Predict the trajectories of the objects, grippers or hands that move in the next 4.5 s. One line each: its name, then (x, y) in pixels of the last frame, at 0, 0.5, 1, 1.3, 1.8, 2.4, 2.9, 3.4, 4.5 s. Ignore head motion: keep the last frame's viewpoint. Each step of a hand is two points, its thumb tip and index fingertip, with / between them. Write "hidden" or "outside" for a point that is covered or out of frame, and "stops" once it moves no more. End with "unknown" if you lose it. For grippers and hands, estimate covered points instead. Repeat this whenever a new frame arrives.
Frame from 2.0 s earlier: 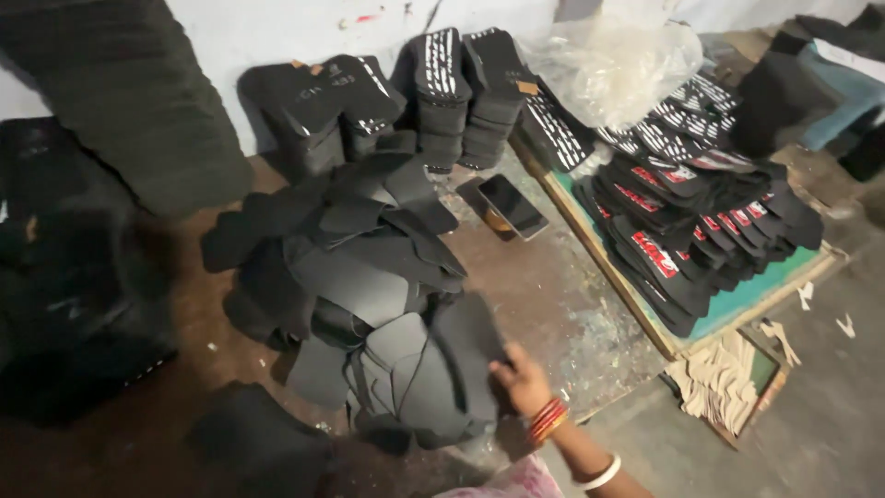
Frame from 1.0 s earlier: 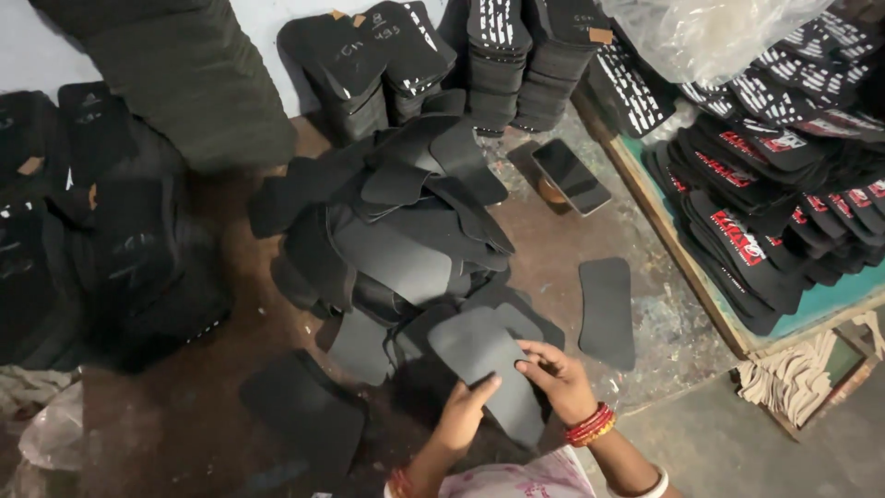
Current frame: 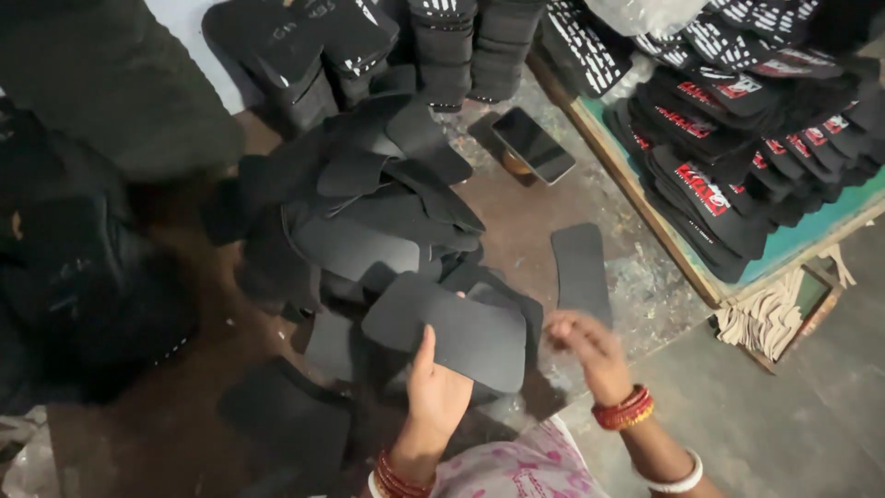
black foam cutout: (581, 274) (581, 274) (581, 274) (585, 267) (570, 295) stops
black foam cutout: (445, 329) (508, 399) (433, 352) (473, 339) (494, 325) (488, 328) (491, 327) (504, 334) (634, 268)
black foam cutout: hidden hidden hidden hidden hidden hidden hidden (452, 322) (468, 339)
left hand: (435, 327)/(464, 300) (452, 392)/(467, 345) (422, 362)/(449, 338) (458, 362)/(480, 329) (485, 358)/(493, 339) (484, 364)/(487, 342) (488, 355)/(488, 339) (466, 343)/(480, 328) (455, 382)/(459, 381)
right hand: (564, 332)/(552, 320) (543, 365)/(535, 352) (635, 273)/(626, 265) (594, 292)/(602, 273) (509, 356)/(528, 307) (500, 363)/(512, 315) (503, 360)/(515, 329) (527, 340)/(531, 324) (501, 311)/(498, 271)

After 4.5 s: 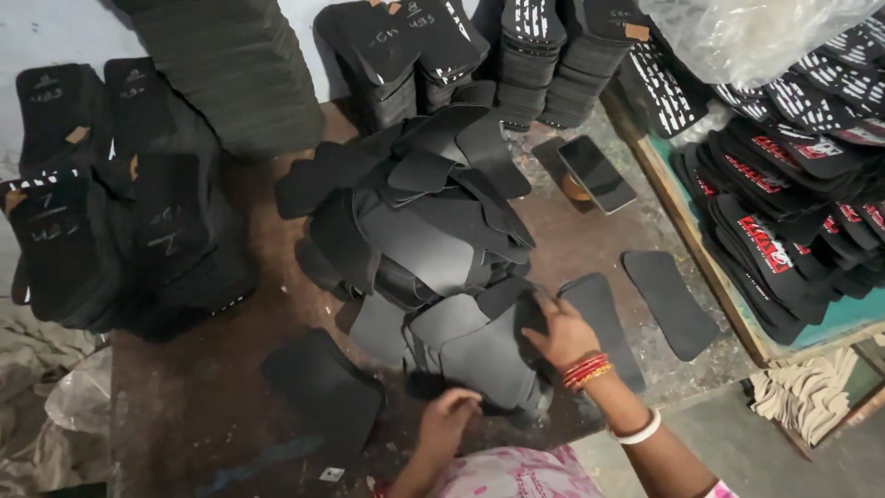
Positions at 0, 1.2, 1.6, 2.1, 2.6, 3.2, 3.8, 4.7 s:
black foam cutout: (495, 357) (611, 323) stops
black foam cutout: hidden (519, 327) (524, 356) (562, 339) (664, 328) stops
black foam cutout: hidden (454, 346) (454, 346) (454, 346) (454, 346) (449, 378) (486, 395) (535, 365)
left hand: (471, 400)/(475, 400) (471, 386)/(475, 378) (491, 362)/(518, 356) (500, 366)/(499, 338) (434, 405)/(436, 393) (440, 388)/(443, 378) (458, 350)/(493, 346) (502, 366)/(516, 340)
right hand: (528, 334)/(528, 294) (529, 350)/(548, 315) (559, 366)/(536, 365) (598, 359)/(599, 334) (526, 344)/(527, 322) (489, 359)/(486, 339) (525, 360)/(511, 345) (567, 341)/(593, 298)

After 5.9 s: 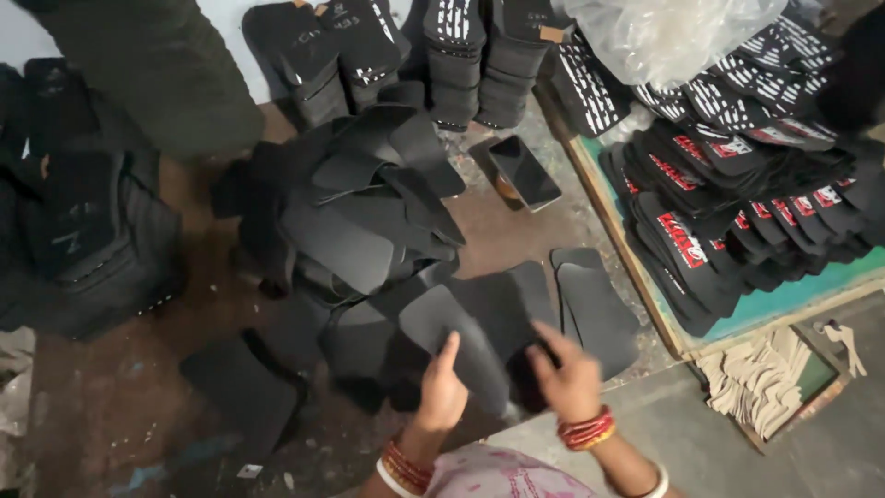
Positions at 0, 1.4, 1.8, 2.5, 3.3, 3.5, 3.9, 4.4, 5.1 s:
black foam cutout: (459, 346) (503, 323) (502, 321) (502, 321) hidden hidden hidden hidden hidden
black foam cutout: hidden (378, 340) (380, 349) (465, 346) (598, 341) stops
stack of black foam cutouts: hidden hidden hidden (374, 340) (431, 352) (430, 359) (438, 389) (408, 332) (422, 340)
left hand: (453, 343)/(472, 327) (421, 379)/(425, 370) (403, 383)/(410, 374) (466, 355)/(472, 355) (432, 376)/(407, 316) (424, 368)/(392, 323) (424, 410)/(411, 384) (399, 368)/(395, 345) (402, 359)/(403, 335)
right hand: (532, 353)/(538, 325) (498, 349)/(494, 331) (414, 353)/(411, 322) (535, 355)/(526, 345) (505, 366)/(507, 337) (474, 399)/(480, 369) (468, 399)/(475, 386) (466, 330)/(465, 308) (454, 308)/(454, 297)

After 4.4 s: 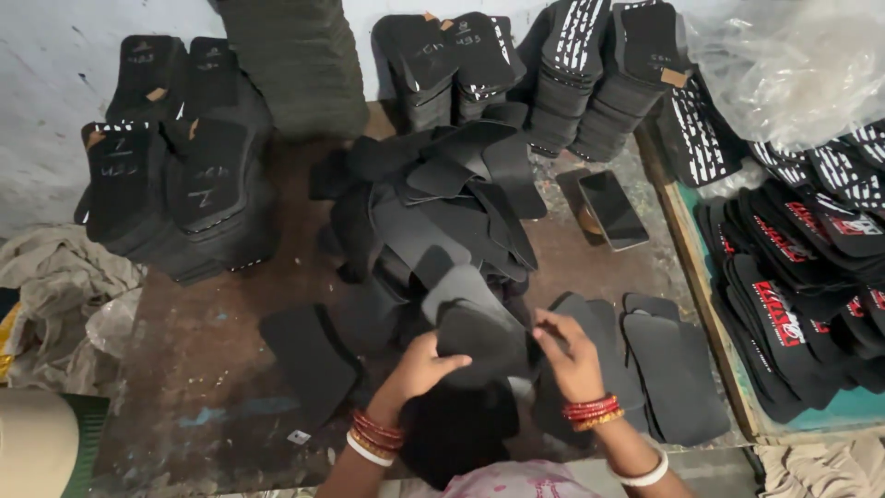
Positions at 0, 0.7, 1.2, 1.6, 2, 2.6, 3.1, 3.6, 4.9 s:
stack of black foam cutouts: (477, 329) (491, 339) (487, 338) (491, 347) (493, 349) (488, 362) (455, 376) (429, 368) (516, 343)
black foam cutout: hidden hidden hidden hidden hidden (535, 348) (635, 325) (678, 341) (678, 341)
left hand: (467, 361)/(464, 338) (467, 354)/(470, 332) (491, 353)/(491, 336) (493, 355)/(501, 342) (484, 346)/(507, 335) (504, 373)/(505, 350) (433, 357)/(445, 350) (414, 376)/(414, 356) (514, 353)/(516, 345)
right hand: (537, 337)/(538, 316) (532, 312)/(532, 302) (509, 355)/(525, 322) (516, 348)/(528, 337) (535, 353)/(535, 348) (558, 355)/(556, 339) (656, 335)/(660, 314) (524, 386)/(532, 345) (553, 376)/(569, 339)

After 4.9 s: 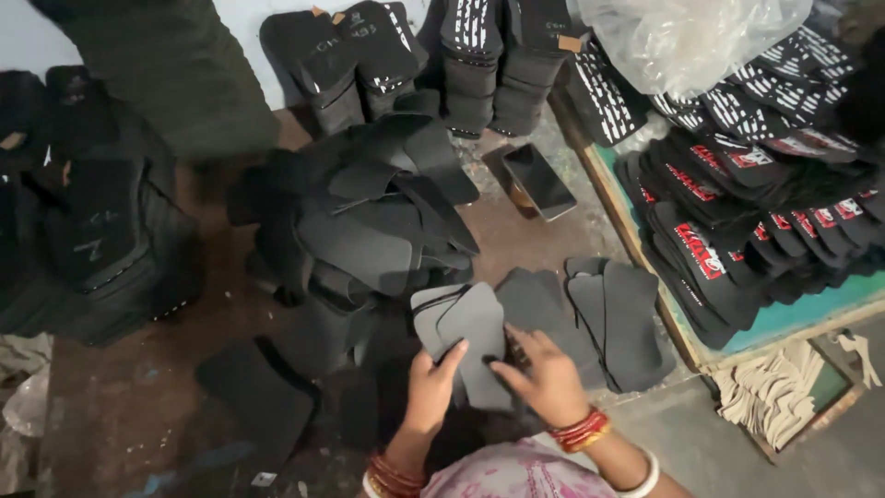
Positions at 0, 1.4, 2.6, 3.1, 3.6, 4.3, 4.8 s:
stack of black foam cutouts: (463, 339) (441, 337) (482, 339) (478, 340) (439, 327) (463, 349) (446, 341)
left hand: (462, 350)/(464, 340) (452, 345)/(448, 332) (489, 370)/(491, 343) (486, 362)/(487, 345) (417, 337)/(379, 300) (465, 373)/(495, 341) (462, 366)/(471, 333)
right hand: (502, 366)/(512, 327) (498, 380)/(497, 396) (524, 361)/(527, 361) (521, 362)/(536, 332) (500, 355)/(489, 326) (506, 325)/(514, 289) (536, 339)/(543, 310)

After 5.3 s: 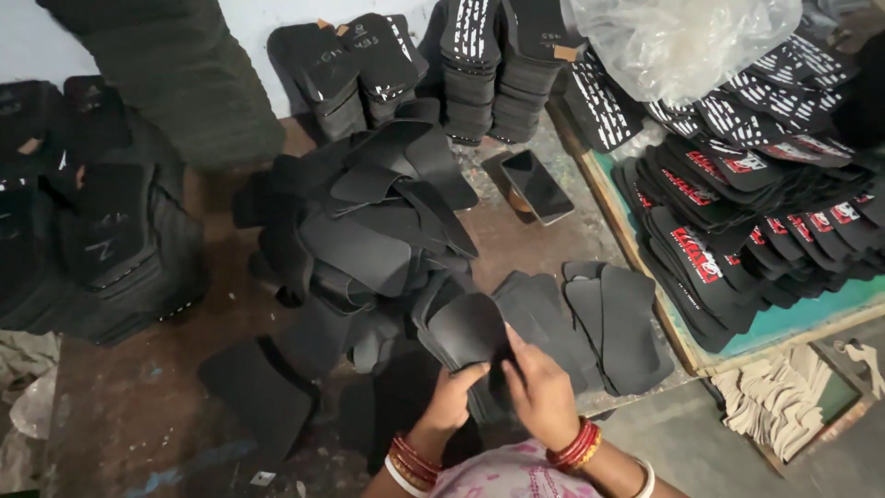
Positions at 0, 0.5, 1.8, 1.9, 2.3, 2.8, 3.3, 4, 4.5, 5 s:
stack of black foam cutouts: (463, 339) (464, 357) (458, 341) (463, 348) (487, 346) (503, 344) (488, 350) (465, 356) (491, 360) (478, 356)
black foam cutout: hidden (532, 333) (619, 321) (619, 321) (619, 321) (619, 321) hidden hidden hidden hidden
black foam cutout: hidden hidden (536, 330) (539, 330) (557, 313) (557, 313) (557, 313) hidden hidden hidden
black foam cutout: hidden hidden hidden hidden hidden hidden hidden (538, 338) (584, 312) (534, 330)
left hand: (486, 369)/(491, 346) (476, 380)/(489, 348) (477, 356)/(485, 333) (476, 355)/(488, 332) (496, 359)/(504, 342) (506, 362)/(526, 349) (491, 354)/(513, 340) (462, 356)/(486, 349) (487, 356)/(510, 346) (442, 347)/(441, 343)
right hand: (508, 366)/(514, 326) (546, 347)/(544, 318) (546, 346)/(553, 317) (554, 340)/(563, 307) (529, 362)/(533, 327) (529, 354)/(534, 322) (615, 324)/(620, 297) (559, 346)/(564, 311) (597, 329)/(600, 310) (558, 343)/(562, 313)

